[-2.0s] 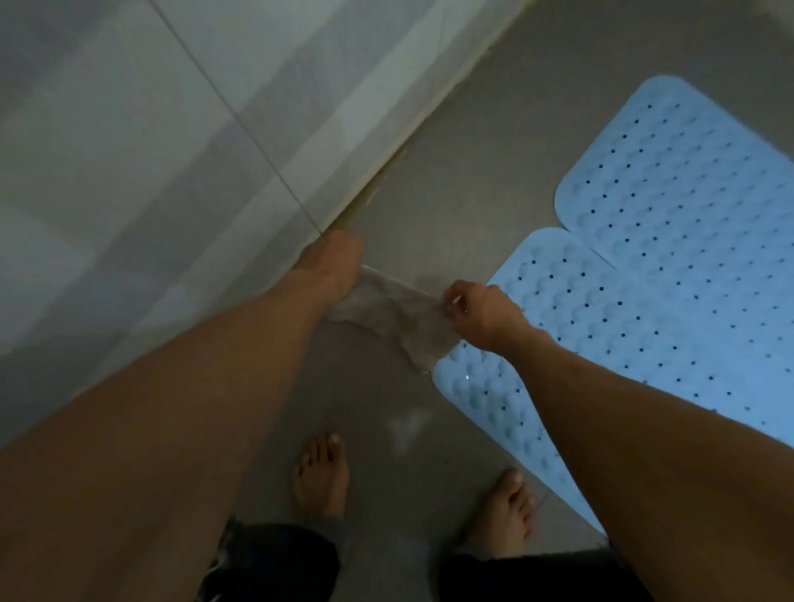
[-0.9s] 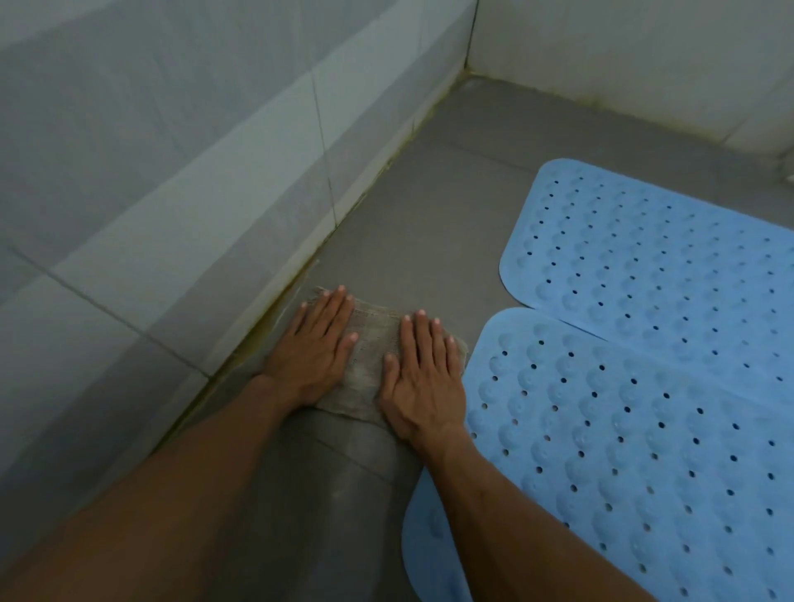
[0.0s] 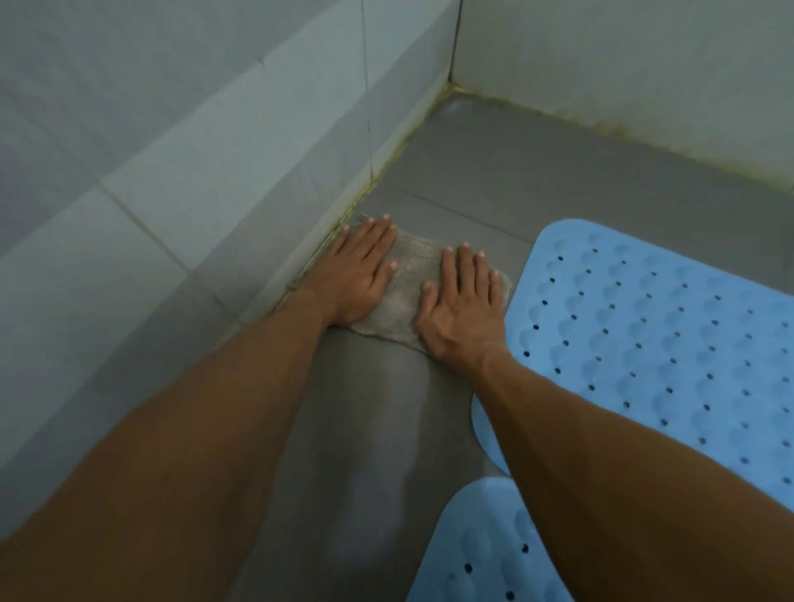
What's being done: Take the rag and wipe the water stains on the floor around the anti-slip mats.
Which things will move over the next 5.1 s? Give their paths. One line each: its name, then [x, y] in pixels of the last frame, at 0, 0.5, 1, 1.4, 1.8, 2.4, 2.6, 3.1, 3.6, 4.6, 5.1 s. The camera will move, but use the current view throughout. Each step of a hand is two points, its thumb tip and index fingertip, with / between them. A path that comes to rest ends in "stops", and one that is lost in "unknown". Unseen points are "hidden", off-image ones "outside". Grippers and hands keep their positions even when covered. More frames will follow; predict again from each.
gray-brown rag: [407, 288] [407, 278] [460, 187] [548, 171] [705, 217] outside outside outside outside outside outside
left hand: [391, 262]/[391, 226] [391, 257]/[390, 222] [448, 164]/[439, 143] [540, 147]/[519, 127] [696, 190]/[665, 163] outside outside outside outside outside outside
right hand: [430, 282]/[454, 249] [430, 279]/[454, 245] [485, 178]/[499, 152] [575, 159]/[579, 137] [738, 213]/[735, 190] outside outside outside outside outside outside

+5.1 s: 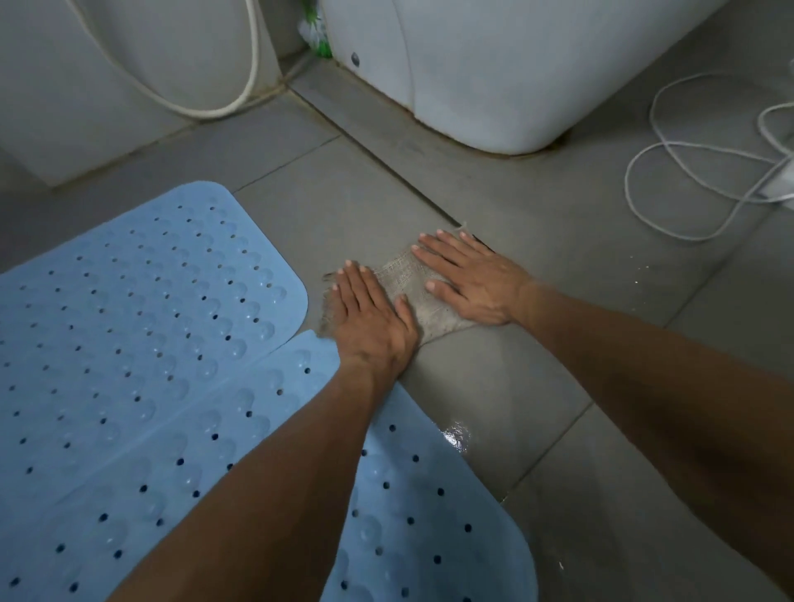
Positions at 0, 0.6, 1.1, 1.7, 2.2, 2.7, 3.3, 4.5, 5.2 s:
gray-brown rag: [409, 295] [565, 468] outside outside outside outside outside hidden hidden
left hand: [396, 295]/[358, 270] [556, 456]/[509, 396] outside/[641, 529] outside/[652, 526] outside outside outside unknown
right hand: [431, 282]/[420, 246] [610, 468]/[603, 407] outside outside outside outside outside unknown

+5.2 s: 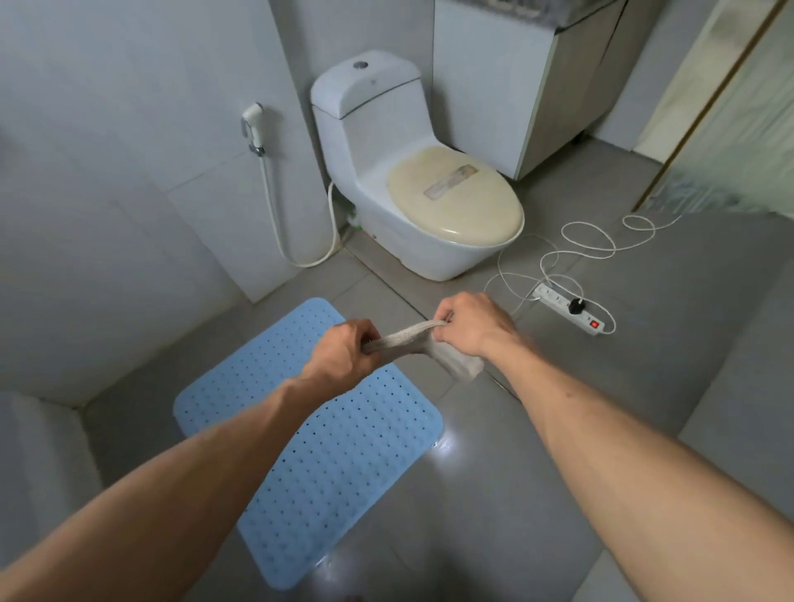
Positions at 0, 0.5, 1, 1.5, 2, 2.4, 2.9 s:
gray-brown rag: [416, 344] [395, 276] [345, 161] outside hidden hidden hidden
left hand: [380, 352]/[378, 345] [352, 286]/[353, 276] [285, 174]/[274, 154] outside unknown
right hand: [437, 331]/[432, 324] [425, 253]/[420, 255] [377, 128]/[361, 121] outside unknown

